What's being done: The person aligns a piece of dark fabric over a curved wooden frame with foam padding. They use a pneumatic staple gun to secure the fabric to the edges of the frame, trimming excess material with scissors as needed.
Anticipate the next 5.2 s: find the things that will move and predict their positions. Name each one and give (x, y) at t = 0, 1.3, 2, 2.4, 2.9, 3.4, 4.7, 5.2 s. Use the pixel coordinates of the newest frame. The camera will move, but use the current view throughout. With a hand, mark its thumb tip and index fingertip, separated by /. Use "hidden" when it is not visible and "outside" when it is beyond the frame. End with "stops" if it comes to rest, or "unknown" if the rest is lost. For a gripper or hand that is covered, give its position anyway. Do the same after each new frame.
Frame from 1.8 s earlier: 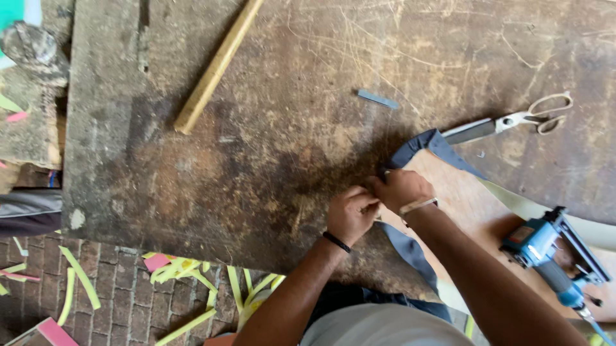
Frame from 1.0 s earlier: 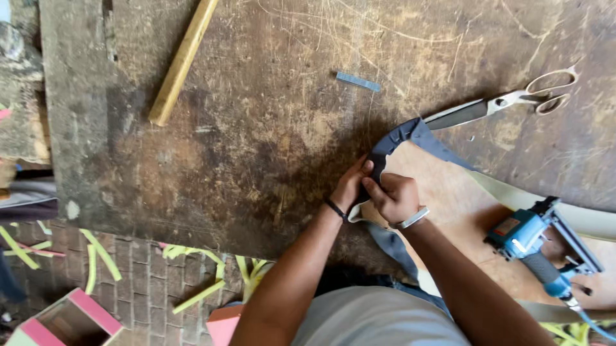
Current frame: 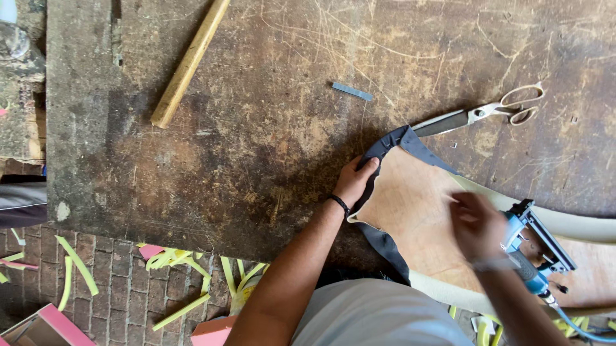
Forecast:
curved wooden frame with dark fabric and foam: (448, 226) (467, 261) (450, 246) (458, 256) (462, 248) (456, 243) (472, 262) (474, 251)
blue pneumatic staple gun: (527, 245) (405, 163) (492, 245) (497, 254) (497, 254) (497, 254) (437, 188) (429, 168)
left hand: (376, 162)/(379, 162) (391, 174)/(381, 166) (372, 155)/(383, 161) (362, 143)/(391, 156) (386, 164)/(395, 174) (373, 162)/(384, 158) (391, 163)/(391, 157) (391, 163)/(394, 158)
right hand: (448, 210)/(456, 197) (408, 182)/(426, 179) (472, 259)/(503, 237) (365, 191)/(376, 200) (384, 183)/(389, 195) (384, 176)/(393, 169) (448, 214)/(455, 206) (442, 193)/(445, 183)

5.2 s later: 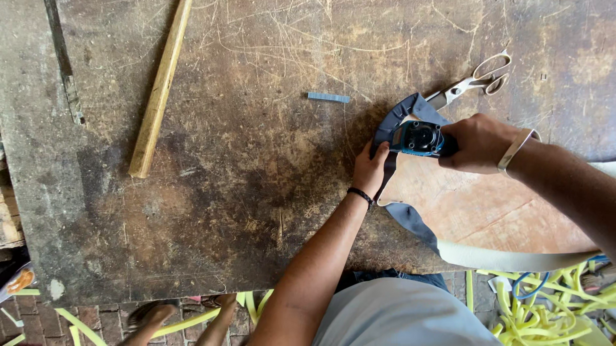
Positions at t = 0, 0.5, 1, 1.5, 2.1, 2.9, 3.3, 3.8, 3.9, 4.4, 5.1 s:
curved wooden frame with dark fabric and foam: (486, 207) (474, 197) (477, 204) (471, 203) (473, 206) (473, 204) (473, 206) (476, 204) (483, 205) (491, 202) (480, 199)
blue pneumatic staple gun: (424, 139) (496, 163) (495, 181) (495, 181) (495, 181) (495, 181) (495, 181) (497, 167) (507, 161) (426, 144) (493, 162)
left hand: (385, 144)/(385, 139) (384, 142)/(384, 136) (375, 141)/(382, 136) (376, 155)/(391, 165) (372, 156)/(382, 151) (382, 155)/(383, 148) (386, 152)/(381, 153) (390, 151)/(381, 153) (389, 150)/(380, 153) (395, 147)/(386, 150) (391, 148)/(386, 152)
right hand: (443, 160)/(443, 149) (487, 195)/(508, 152) (374, 188)/(378, 189) (391, 175)/(397, 182) (389, 168)/(392, 153) (394, 152)/(395, 153) (426, 161)/(425, 156) (493, 202)/(515, 171) (502, 188)/(522, 167) (447, 159)/(451, 150) (487, 188)/(503, 150)

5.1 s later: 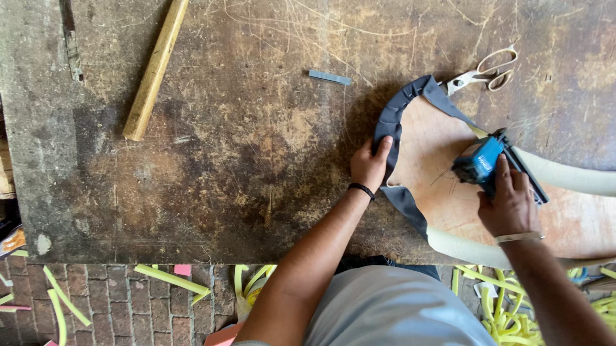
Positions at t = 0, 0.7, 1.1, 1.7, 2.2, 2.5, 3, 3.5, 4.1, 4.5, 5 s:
curved wooden frame with dark fabric and foam: (472, 202) (476, 204) (475, 206) (474, 207) (468, 198) (477, 210) (486, 202) (490, 199) (488, 202) (479, 178) (518, 216)
blue pneumatic staple gun: (491, 165) (487, 170) (487, 170) (487, 170) (484, 169) (480, 155) (422, 148) (421, 143) (419, 145) (500, 205) (461, 277)
left hand: (389, 140)/(384, 144) (374, 155)/(365, 137) (380, 161)/(378, 158) (381, 155)/(367, 149) (381, 156)/(366, 151) (378, 153)/(364, 148) (377, 151)/(373, 146) (377, 151)/(375, 145) (383, 150)/(374, 145) (391, 185)/(382, 170) (419, 206)/(412, 196)
right hand: (481, 191)/(502, 153) (386, 164)/(389, 160) (383, 162)/(390, 159) (389, 151)/(393, 150) (466, 199)/(498, 164) (477, 181)/(496, 163) (446, 164)/(443, 151) (447, 160)/(440, 148) (447, 160)/(444, 149) (482, 224)/(493, 229) (436, 288)/(438, 294)

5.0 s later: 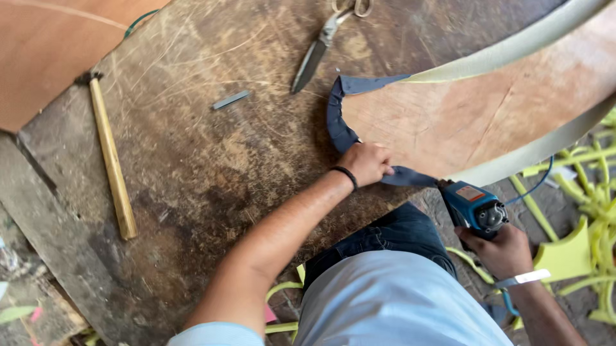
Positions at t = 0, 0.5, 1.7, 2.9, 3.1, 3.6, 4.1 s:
curved wooden frame with dark fabric and foam: (481, 120) (514, 120) (535, 119) (533, 117) (534, 122) (533, 121) (537, 122)
blue pneumatic staple gun: (474, 209) (429, 203) (470, 234) (551, 167) (545, 171) (505, 193) (558, 194)
left hand: (390, 169)/(380, 164) (407, 161)/(399, 153) (426, 154)/(419, 144) (461, 190)/(464, 189) (463, 183)/(463, 185) (454, 171)/(443, 162) (481, 173)/(468, 157)
right hand: (459, 233)/(469, 237) (416, 225)/(422, 219) (447, 245)/(449, 245) (537, 189)/(545, 192) (530, 190)/(538, 188) (495, 208)/(499, 201) (541, 212)/(544, 204)

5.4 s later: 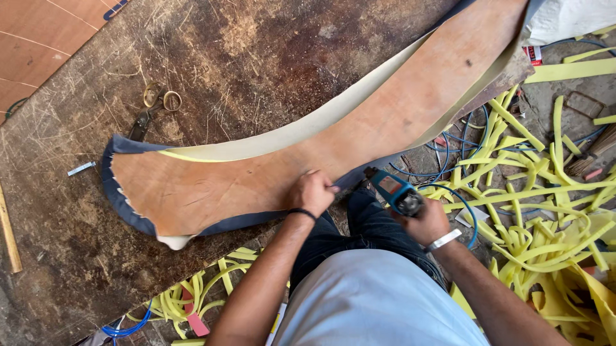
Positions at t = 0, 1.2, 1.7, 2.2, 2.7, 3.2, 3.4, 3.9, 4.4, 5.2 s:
curved wooden frame with dark fabric and foam: (332, 149) (299, 166) (292, 182) (286, 186) (285, 183) (287, 181) (289, 179) (287, 185) (285, 191) (270, 201)
blue pneumatic staple gun: (396, 191) (437, 168) (443, 164) (428, 177) (443, 182) (417, 179) (421, 177) (423, 191) (415, 186) (319, 53)
left hand: (335, 189)/(325, 187) (390, 160)/(380, 146) (389, 180)/(384, 179) (389, 195)/(387, 197) (388, 162)/(380, 166) (381, 161)/(367, 148) (379, 178)/(365, 164) (374, 175)/(360, 168) (370, 176)/(357, 170) (176, 193)/(164, 181)
right hand: (393, 212)/(401, 202) (430, 193)/(435, 188) (436, 186)/(445, 183) (424, 198)/(435, 198) (431, 202)/(437, 190) (413, 198)/(418, 186) (414, 196)/(419, 185) (411, 211)/(414, 194) (409, 206)/(413, 196) (280, 93)/(266, 72)

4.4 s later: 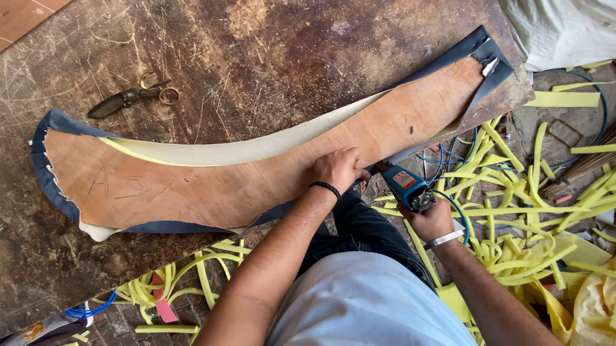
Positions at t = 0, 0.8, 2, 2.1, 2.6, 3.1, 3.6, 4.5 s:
curved wooden frame with dark fabric and foam: (279, 178) (264, 187) (204, 204) (213, 205) (213, 206) (229, 203) (221, 205) (234, 202)
blue pneumatic staple gun: (406, 186) (336, 39) (367, 33) stops
large metal scissors: (131, 95) (131, 95) (110, 156) (110, 157) (128, 158) (145, 163) (147, 174) (208, 175)
left hand: (367, 171)/(355, 164) (162, 168)/(151, 155) (151, 166)/(147, 167) (153, 163)/(149, 165) (151, 161)/(147, 163) (181, 167)/(177, 167) (176, 168)/(172, 170) (189, 174)/(187, 164)
right hand: (402, 206)/(406, 196) (285, 76)/(274, 51) (171, 163)/(187, 136) (170, 166)/(185, 140) (183, 170)/(202, 147) (208, 182)/(228, 153) (209, 186)/(222, 163) (266, 192)/(285, 174)

